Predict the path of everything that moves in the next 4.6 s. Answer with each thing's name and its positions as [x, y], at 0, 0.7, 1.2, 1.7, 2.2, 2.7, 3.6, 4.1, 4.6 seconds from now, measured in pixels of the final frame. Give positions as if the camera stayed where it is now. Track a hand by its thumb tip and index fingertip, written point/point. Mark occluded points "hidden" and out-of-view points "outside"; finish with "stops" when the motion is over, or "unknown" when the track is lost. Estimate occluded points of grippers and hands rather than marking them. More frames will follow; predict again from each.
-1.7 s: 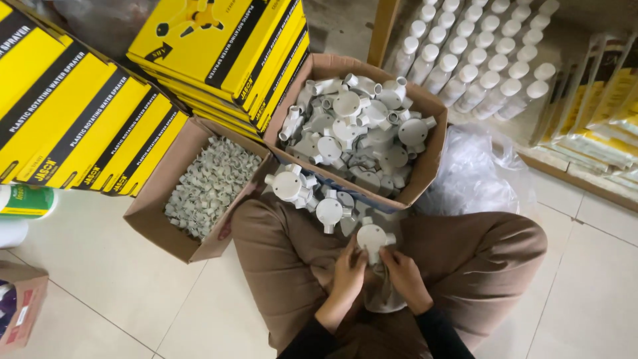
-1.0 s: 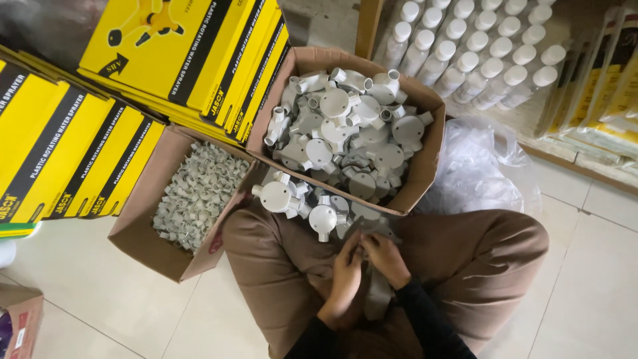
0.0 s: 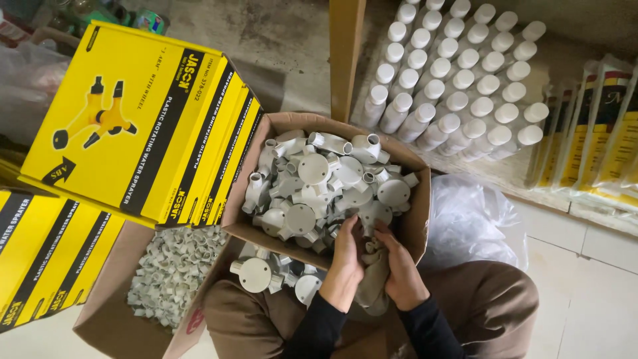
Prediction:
white round junction box: [375, 215] [378, 246] outside outside outside outside outside outside outside
beige wiping cloth: [374, 277] [373, 325] outside outside outside outside outside outside outside
left hand: [357, 216]/[369, 217] [354, 289]/[357, 258] outside outside outside outside outside outside outside/[310, 352]
right hand: [380, 263]/[373, 230] [365, 300]/[364, 270] outside outside outside outside outside outside outside

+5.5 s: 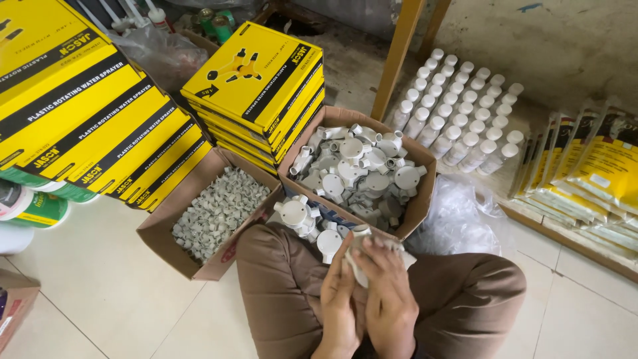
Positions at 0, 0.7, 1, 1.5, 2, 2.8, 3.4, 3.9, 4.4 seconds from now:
white round junction box: [361, 256] [356, 260] [360, 261] [361, 269] [352, 267] [367, 262] [365, 266] [361, 274] [360, 259]
beige wiping cloth: [386, 254] [382, 260] [378, 282] [394, 276] [398, 264] [384, 300] [392, 292] [383, 283] [377, 278]
left hand: [348, 268]/[350, 237] [339, 267]/[345, 242] [331, 256]/[350, 235] [372, 283]/[359, 257] [365, 277]/[347, 257] [363, 272]/[359, 251] [367, 269]/[355, 259] [362, 278]/[352, 244] [350, 265]/[347, 234]
right hand: [371, 274]/[357, 256] [377, 274]/[361, 259] [368, 301]/[349, 292] [401, 281]/[380, 262] [389, 276]/[369, 262] [412, 270]/[404, 255] [413, 275]/[414, 253] [382, 306]/[393, 262] [378, 265]/[382, 252]

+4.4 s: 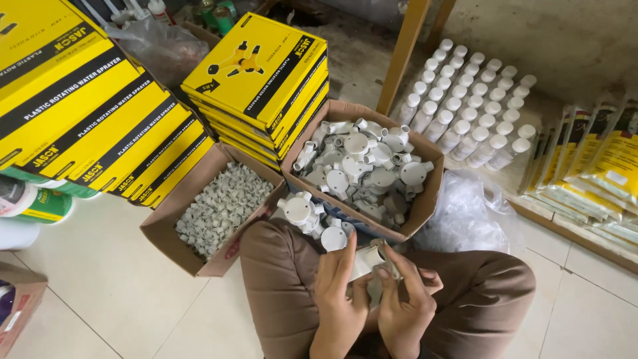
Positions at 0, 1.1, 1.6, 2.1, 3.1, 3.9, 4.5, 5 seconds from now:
white round junction box: [367, 261] [351, 255] [342, 254] [331, 261] [327, 260] [344, 266] [354, 264] [348, 276]
beige wiping cloth: [384, 279] [377, 260] [370, 259] [364, 287] [348, 311] [364, 281] [357, 286] [358, 302]
left hand: [356, 267]/[353, 236] [343, 258]/[325, 234] [329, 259]/[321, 244] [301, 249]/[323, 231] [308, 253]/[321, 232] [321, 262]/[335, 229] [329, 269]/[356, 233] [307, 269]/[339, 234]
right hand: [385, 267]/[389, 253] [379, 275]/[362, 269] [357, 286]/[343, 261] [364, 285]/[359, 264] [361, 273]/[347, 271] [363, 294]/[364, 258] [364, 299]/[356, 281] [354, 316]/[346, 299]

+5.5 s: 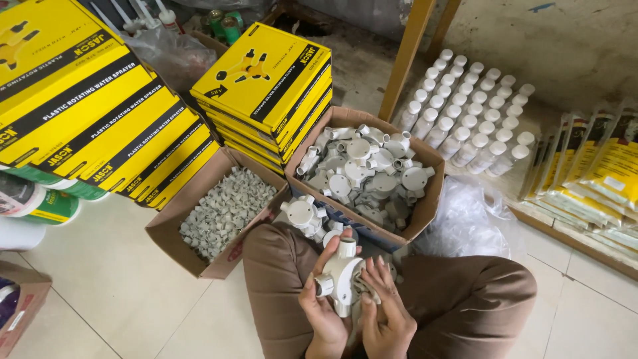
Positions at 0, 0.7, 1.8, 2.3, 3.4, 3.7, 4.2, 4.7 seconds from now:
white round junction box: [343, 276] [338, 275] [355, 282] [361, 280] [367, 275] [363, 273] [359, 261] [348, 262]
beige wiping cloth: [370, 282] [358, 288] [377, 288] [384, 285] [391, 283] [386, 282] [392, 280] [363, 277]
left hand: [311, 277]/[338, 240] [305, 279]/[332, 238] [344, 310]/[348, 251] [351, 303]/[347, 246] [352, 284]/[366, 242] [348, 279]/[373, 253] [351, 256]/[341, 230] [334, 274]/[361, 239]
right hand: [365, 291]/[365, 270] [359, 286]/[355, 266] [366, 296]/[363, 287] [384, 283]/[378, 269] [390, 287]/[386, 270] [387, 281]/[382, 264] [407, 275]/[406, 258] [363, 298]/[359, 277]

